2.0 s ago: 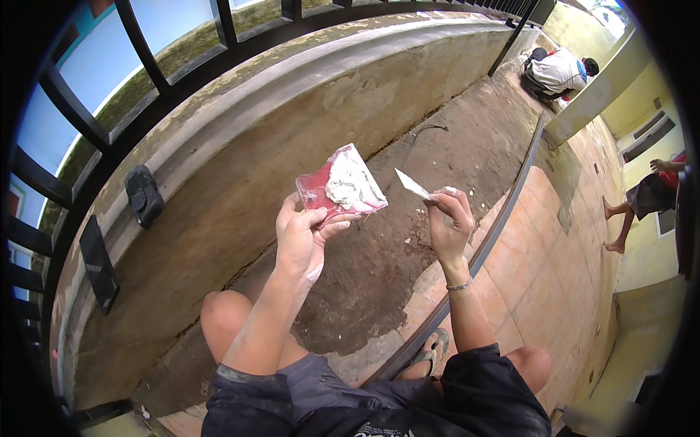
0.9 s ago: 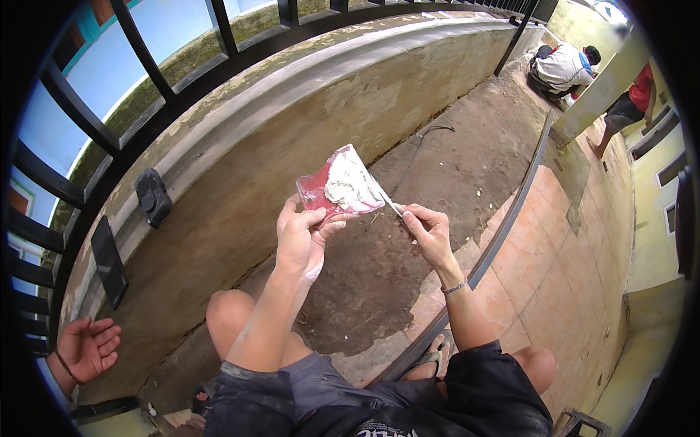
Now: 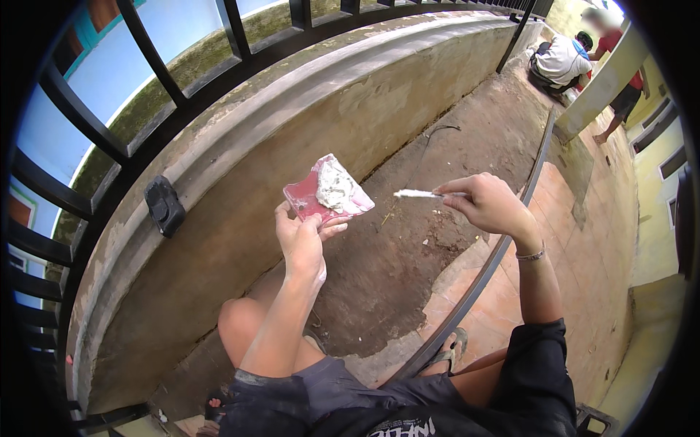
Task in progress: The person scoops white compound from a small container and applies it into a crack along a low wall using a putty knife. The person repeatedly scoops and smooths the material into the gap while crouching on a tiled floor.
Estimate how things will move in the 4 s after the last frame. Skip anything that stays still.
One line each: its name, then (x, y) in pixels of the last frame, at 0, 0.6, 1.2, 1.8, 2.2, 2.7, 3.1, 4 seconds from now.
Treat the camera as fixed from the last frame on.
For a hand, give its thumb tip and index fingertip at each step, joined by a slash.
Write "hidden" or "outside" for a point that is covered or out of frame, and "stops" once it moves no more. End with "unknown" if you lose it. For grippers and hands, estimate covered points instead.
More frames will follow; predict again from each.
red plastic tray of white compound: (328, 193) (307, 213) (309, 212) (314, 204) (335, 198) (332, 193) (319, 195) (307, 213)
putty knife with wooden handle: (431, 194) (400, 111) (403, 103) (385, 171) (394, 205) (389, 196) (405, 187) (398, 155)
left hand: (317, 216)/(297, 196) (293, 238)/(285, 217) (293, 238)/(289, 216) (298, 229)/(294, 208) (314, 224)/(309, 201) (315, 222)/(309, 198) (309, 219)/(293, 198) (294, 238)/(273, 220)
right hand: (448, 198)/(447, 193) (400, 123)/(400, 115) (402, 114)/(403, 106) (398, 183)/(389, 169) (406, 215)/(398, 201) (397, 211)/(392, 192) (429, 196)/(418, 187) (404, 171)/(401, 155)

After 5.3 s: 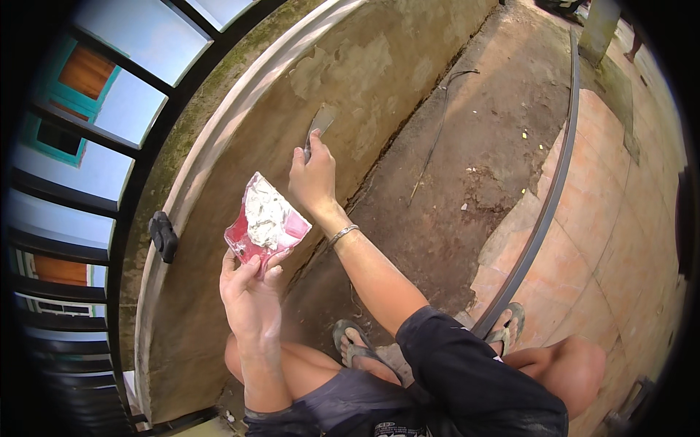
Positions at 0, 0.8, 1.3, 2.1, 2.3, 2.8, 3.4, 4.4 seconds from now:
putty knife with wooden handle: (315, 133) (318, 155) (329, 143) (289, 186) (331, 167) (316, 143) (317, 97) (323, 82)
left hand: (254, 260)/(246, 234) (246, 265)/(241, 238) (244, 266)/(240, 238) (242, 267)/(238, 239) (241, 269)/(236, 241) (244, 268)/(240, 239) (252, 260)/(249, 231) (248, 265)/(243, 235)
right hand: (300, 148)/(316, 131) (310, 167)/(318, 150) (323, 160)/(327, 147) (287, 198)/(297, 181) (318, 176)/(321, 171) (311, 154)/(312, 144) (311, 111)/(316, 95) (320, 86)/(332, 75)

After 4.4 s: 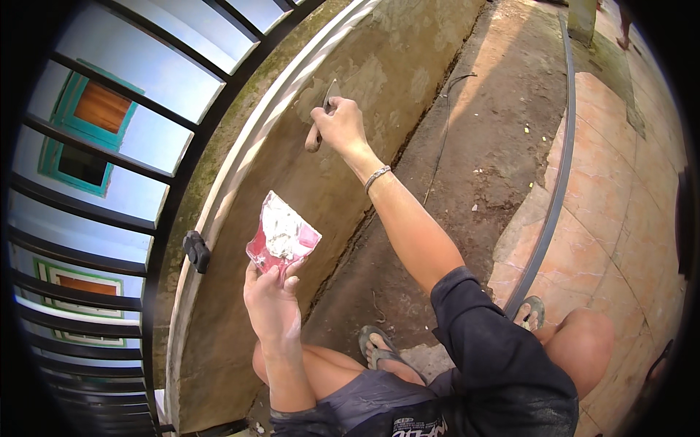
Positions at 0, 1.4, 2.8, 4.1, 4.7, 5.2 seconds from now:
red plastic tray of white compound: (280, 235) (287, 232) (287, 231) (260, 240) (268, 234) (324, 203)
putty knife with wooden handle: (326, 107) (335, 121) (296, 136) (320, 140) (329, 144) (346, 176)
left hand: (273, 271)/(268, 246) (277, 265)/(273, 242) (277, 263)/(272, 241) (259, 276)/(251, 251) (267, 271)/(259, 247) (318, 227)/(305, 214)
right hand: (324, 111)/(334, 100) (326, 135)/(333, 121) (293, 135)/(307, 126) (322, 137)/(325, 119) (329, 156)/(325, 133) (387, 161)/(354, 165)

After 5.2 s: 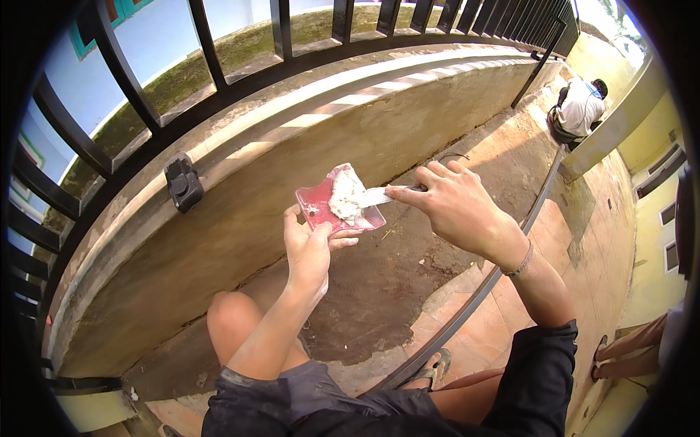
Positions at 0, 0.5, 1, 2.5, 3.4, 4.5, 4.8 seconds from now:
red plastic tray of white compound: (340, 203) (351, 201) (353, 195) (359, 191) (354, 194) (326, 202) (319, 211)
putty knife with wooden handle: (385, 194) (409, 208) (428, 179) (409, 203) (427, 196) (422, 166) (411, 139)
left hand: (327, 222)/(312, 202) (342, 217)/(329, 198) (339, 210)/(332, 195) (344, 212)/(335, 193) (342, 214)/(330, 194) (314, 223)/(302, 205) (307, 230)/(295, 211)
right hand: (425, 202)/(397, 190) (439, 209)/(422, 199) (440, 188)/(426, 182) (420, 219)/(409, 201) (437, 207)/(427, 192) (422, 165)/(412, 162) (417, 139)/(415, 127)

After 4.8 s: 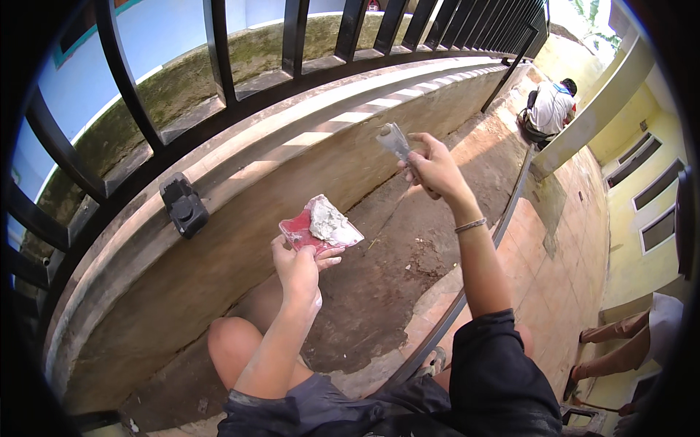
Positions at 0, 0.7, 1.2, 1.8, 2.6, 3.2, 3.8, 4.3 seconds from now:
putty knife with wooden handle: (404, 154) (398, 116) (424, 117) (410, 153) (365, 148) (410, 123) (389, 133) (374, 134)
left hand: (311, 247)/(295, 229) (321, 249)/(305, 227) (318, 251)/(303, 230) (312, 249)/(291, 229) (304, 248)/(300, 228) (307, 249)/(292, 229) (308, 251)/(298, 230) (296, 253)/(289, 232)
right hand: (410, 154)/(406, 142) (413, 119)/(413, 110) (433, 126)/(435, 119) (408, 166)/(415, 145) (369, 166)/(366, 147) (421, 136)/(421, 129) (388, 148)/(394, 127) (368, 152)/(376, 133)

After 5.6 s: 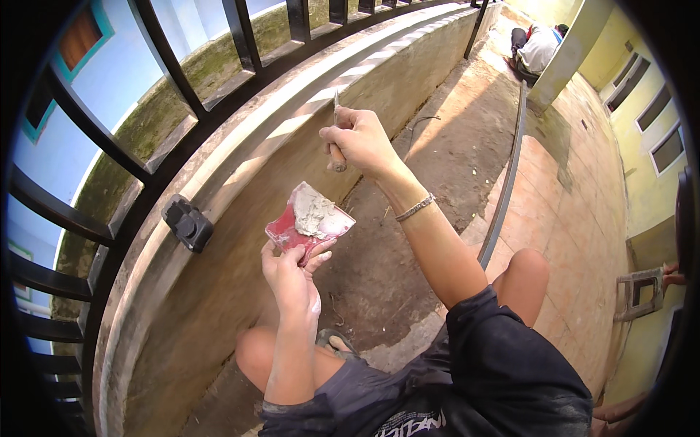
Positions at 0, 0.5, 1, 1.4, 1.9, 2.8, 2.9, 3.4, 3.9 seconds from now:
red plastic tray of white compound: (308, 221) (311, 221) (311, 220) (314, 217) (326, 211) (329, 206) (330, 205) (326, 200) (326, 196)
putty knife with wooden handle: (337, 125) (341, 135) (356, 126) (348, 135) (355, 137) (358, 132) (381, 113) (370, 90) (339, 130)
left hand: (298, 246)/(284, 230) (301, 246)/(288, 228) (301, 245)/(294, 226) (304, 241)/(300, 222) (314, 235)/(310, 217) (318, 233)/(304, 213) (318, 234)/(307, 213) (313, 226)/(295, 209) (315, 227)/(303, 205)
right hand: (335, 132)/(329, 129) (352, 144)/(351, 125) (360, 138)/(358, 119) (358, 146)/(351, 130) (362, 148)/(357, 131) (362, 148)/(355, 133) (380, 127)/(375, 112) (372, 118)/(367, 104) (356, 146)/(344, 129)

